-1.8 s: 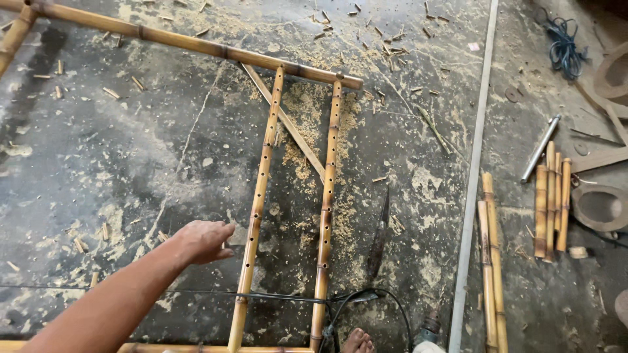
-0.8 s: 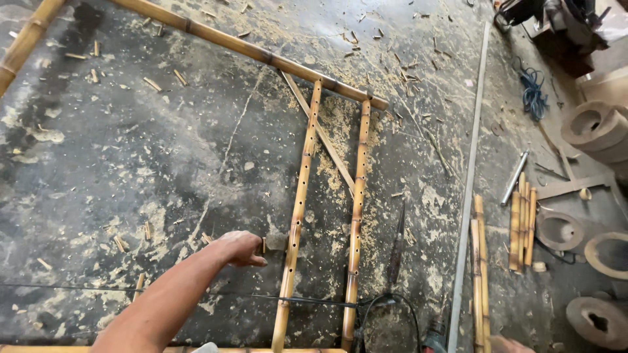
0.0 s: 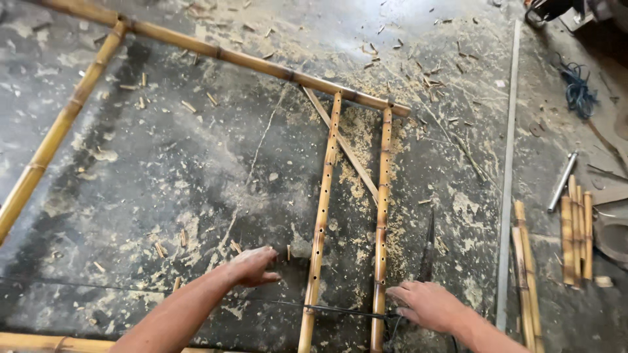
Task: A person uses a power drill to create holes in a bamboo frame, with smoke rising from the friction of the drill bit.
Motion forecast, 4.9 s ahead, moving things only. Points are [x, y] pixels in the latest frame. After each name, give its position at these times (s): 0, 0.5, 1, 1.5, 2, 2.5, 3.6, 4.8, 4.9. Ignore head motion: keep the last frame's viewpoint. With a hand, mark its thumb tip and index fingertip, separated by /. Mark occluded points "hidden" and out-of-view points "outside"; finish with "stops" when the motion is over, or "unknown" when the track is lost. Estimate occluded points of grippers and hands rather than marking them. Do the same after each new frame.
left hand: [281, 286]/[275, 267] [275, 328]/[266, 301] outside/[306, 304] [326, 331]/[300, 301] [327, 326]/[304, 300] [321, 327]/[300, 301] [311, 332]/[298, 301] [316, 332]/[301, 303] [320, 345]/[304, 318]
right hand: [397, 317]/[388, 296] [403, 343]/[392, 325] [395, 303]/[390, 293] [388, 295]/[396, 294] [391, 286]/[400, 290] [377, 299]/[388, 302] outside/[367, 329] [384, 344]/[388, 332] [400, 315]/[400, 306]

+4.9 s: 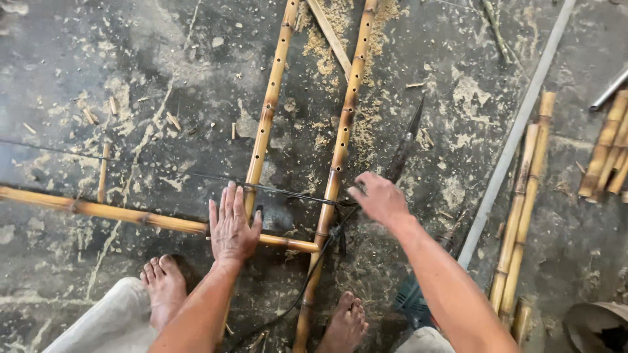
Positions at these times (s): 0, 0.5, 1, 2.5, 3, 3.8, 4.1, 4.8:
knife with dark handle: [406, 142] [406, 142] [406, 139] [390, 179] [390, 179] [390, 179] [394, 183] [374, 251]
black power cord: [346, 216] [346, 216] [346, 216] [340, 249] [329, 282] [364, 340] stops
left hand: [261, 224]/[241, 196] [254, 262]/[241, 231] [245, 262]/[237, 233] [244, 264]/[238, 233] [246, 272]/[240, 247] [253, 273]/[241, 246] [253, 271]/[241, 246] [325, 250]/[321, 219]
right hand: [353, 202]/[357, 195] [406, 163]/[423, 154] [393, 157]/[416, 148] [345, 258]/[356, 255] [369, 263]/[359, 243] [384, 249]/[394, 224] [384, 228]/[401, 212] [389, 298]/[397, 274]

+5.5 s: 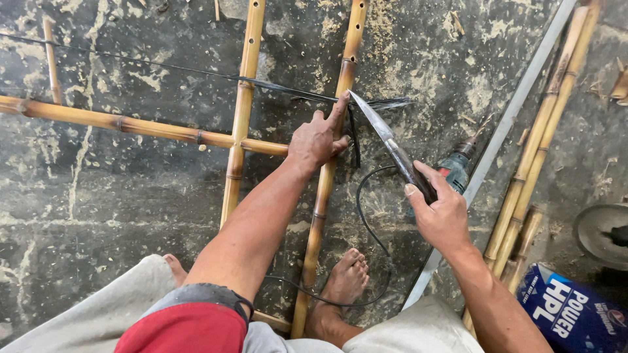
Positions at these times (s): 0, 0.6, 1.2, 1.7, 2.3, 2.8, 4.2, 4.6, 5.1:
knife with dark handle: [391, 145] [393, 142] [379, 96] [369, 90] [403, 121] [386, 160] [363, 125] [364, 125] [376, 142]
left hand: [349, 145]/[347, 100] [348, 146]/[346, 100] [333, 171]/[313, 158] [334, 168]/[315, 154] [331, 172]/[336, 129] [334, 172]/[337, 125] [335, 171]/[318, 157] [336, 170]/[319, 156] [335, 165]/[319, 159]
right hand: [411, 192]/[418, 168] [415, 187]/[418, 164] [404, 119]/[418, 114] [393, 112]/[399, 101] [423, 164]/[429, 132] [409, 202]/[414, 177] [391, 154]/[386, 134] [397, 156]/[381, 132] [394, 185]/[399, 151]

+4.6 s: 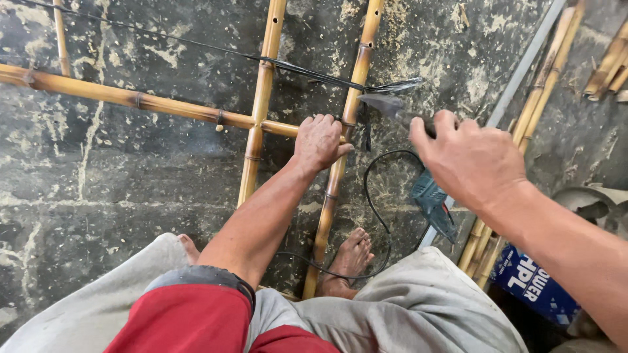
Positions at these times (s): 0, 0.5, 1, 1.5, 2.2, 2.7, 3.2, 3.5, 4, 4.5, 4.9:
knife with dark handle: [404, 114] [411, 132] [403, 176] [404, 175] [399, 143] [400, 149] [402, 100] [337, 115] [314, 135] stops
left hand: [354, 155]/[337, 142] [355, 151]/[338, 145] [355, 140]/[337, 142] [356, 139]/[337, 141] [356, 156]/[337, 141] [355, 160]/[336, 146] [272, 122]/[250, 102] [269, 123]/[252, 120] [270, 107]/[251, 118] stops
right hand: [441, 144]/[423, 121] [431, 170]/[433, 139] [428, 214]/[426, 195] [429, 212]/[426, 193] [425, 168]/[423, 153] [420, 165]/[428, 143] [441, 145]/[451, 115] [373, 163]/[378, 132] [348, 174]/[347, 150] stops

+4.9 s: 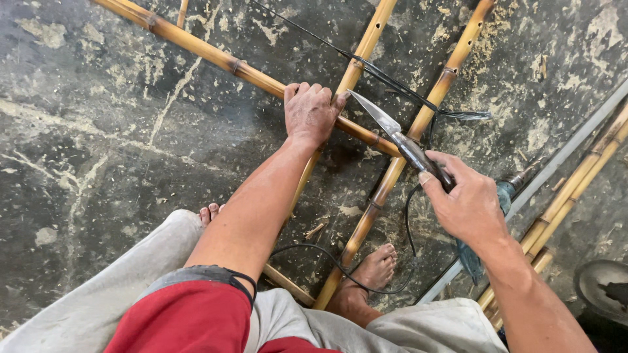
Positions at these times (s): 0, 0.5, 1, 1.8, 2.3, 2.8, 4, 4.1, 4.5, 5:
knife with dark handle: [398, 137] [398, 135] [393, 101] [377, 93] [390, 116] [377, 161] [365, 143] [360, 141] [363, 133] [437, 146]
left hand: [349, 102]/[325, 108] [349, 101]/[326, 108] [332, 139]/[310, 124] [334, 145]/[316, 140] [335, 131]/[315, 138] [333, 130]/[314, 139] [338, 142]/[316, 139] stops
right hand: [426, 184]/[427, 162] [428, 179]/[427, 157] [412, 131]/[434, 120] [420, 124]/[403, 97] [417, 166]/[422, 125] [398, 204]/[399, 176] [387, 184]/[388, 152] [381, 178]/[377, 147] [388, 162]/[396, 150] [465, 192]/[471, 161]

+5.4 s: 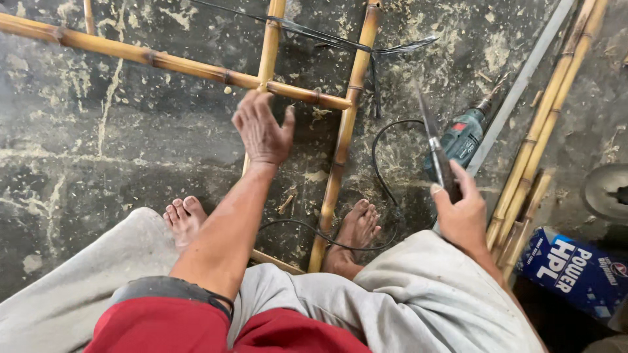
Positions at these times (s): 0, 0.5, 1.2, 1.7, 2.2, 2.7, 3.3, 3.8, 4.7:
knife with dark handle: [435, 145] [403, 150] [396, 150] [399, 144] [388, 116] [385, 106] [415, 124] [463, 60] [454, 62]
teal power drill: [457, 145] [457, 145] [457, 145] [457, 145] [457, 145] [457, 145] [457, 145] [457, 145] [472, 137]
left hand: [293, 118]/[272, 106] [355, 126]/[336, 135] [352, 118]/[335, 134] [353, 121]/[335, 136] [359, 138]/[337, 136] [355, 139]/[336, 137] [356, 140]/[333, 138] [357, 146]/[336, 138] [357, 146]/[336, 140]
right hand: [436, 192]/[452, 166] [426, 194]/[429, 172] [420, 195]/[421, 173] [427, 184]/[425, 163] [412, 155]/[414, 126] [420, 125]/[413, 116] [440, 160]/[438, 127] [450, 95]/[469, 87] [444, 141]/[489, 127]

